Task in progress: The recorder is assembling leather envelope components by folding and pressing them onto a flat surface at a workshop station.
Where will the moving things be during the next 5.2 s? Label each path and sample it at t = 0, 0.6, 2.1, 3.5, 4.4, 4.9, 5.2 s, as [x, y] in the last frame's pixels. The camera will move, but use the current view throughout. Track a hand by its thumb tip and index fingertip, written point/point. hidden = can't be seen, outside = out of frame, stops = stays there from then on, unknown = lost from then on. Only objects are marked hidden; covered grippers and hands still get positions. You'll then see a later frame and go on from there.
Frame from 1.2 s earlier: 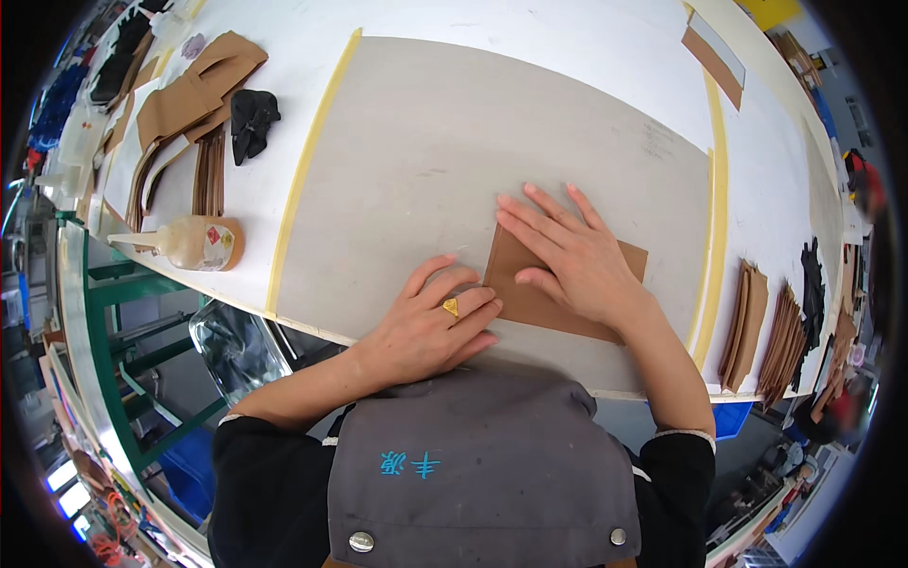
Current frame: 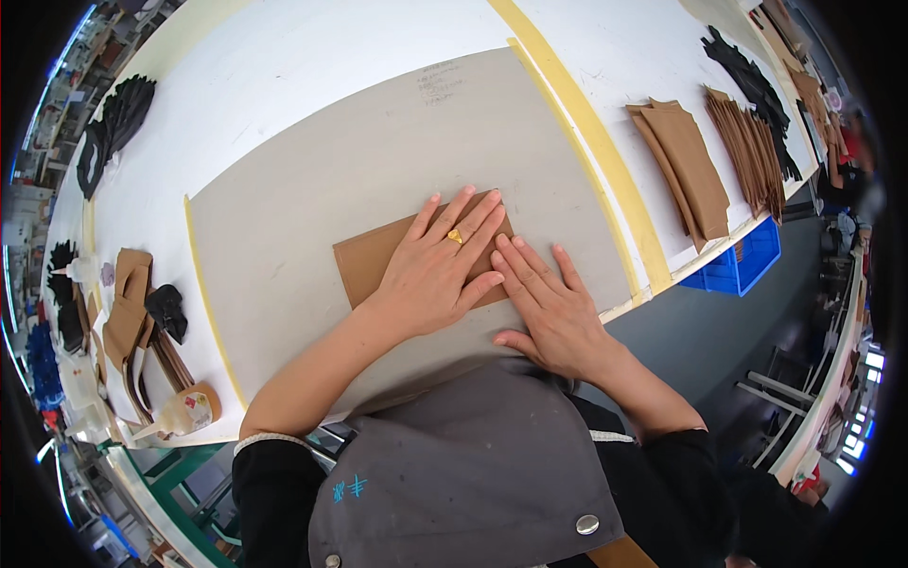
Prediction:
folded brown leather piece: [423, 256] [473, 219] hidden hidden hidden hidden hidden
brown leather piece with pale lining: outside outside [434, 127] [458, 289] [447, 295] stops
left hand: [494, 277]/[499, 212] [329, 198]/[363, 154] [467, 236]/[429, 170] [374, 307]/[373, 284] stops
right hand: [495, 339]/[499, 258] [499, 241]/[504, 225] [476, 196]/[471, 192] [530, 261]/[519, 247] [528, 265]/[515, 251] [531, 263]/[518, 250] [528, 266]/[515, 244]

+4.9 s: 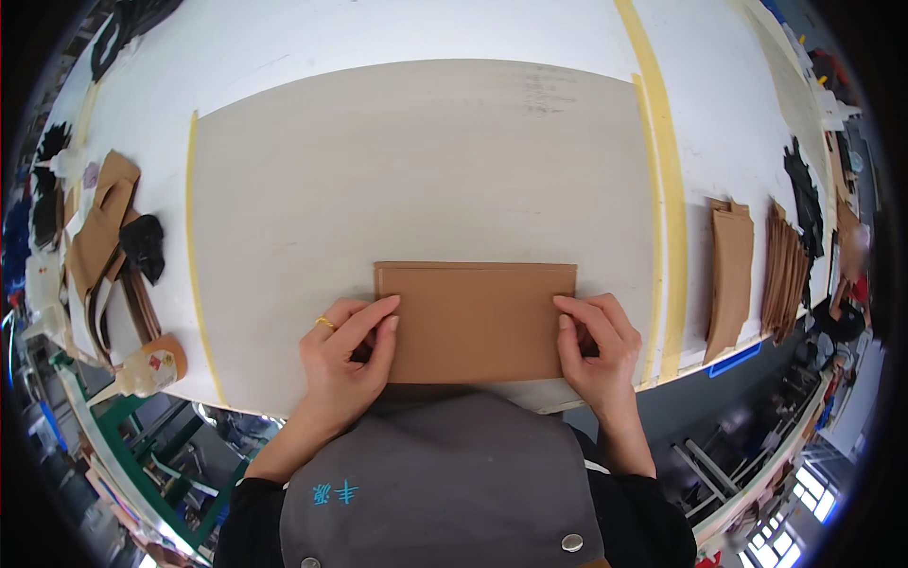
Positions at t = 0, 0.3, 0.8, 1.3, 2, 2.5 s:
left hand: [389, 320]/[394, 300] [384, 317]/[394, 298] [434, 343]/[443, 273] [404, 356]/[415, 272] [394, 384]/[395, 348] [410, 392]/[413, 366]
right hand: [565, 317]/[560, 303] [563, 322]/[562, 299] [560, 321]/[531, 273] [556, 363]/[551, 277] [512, 379]/[490, 305] [433, 328]/[391, 262]

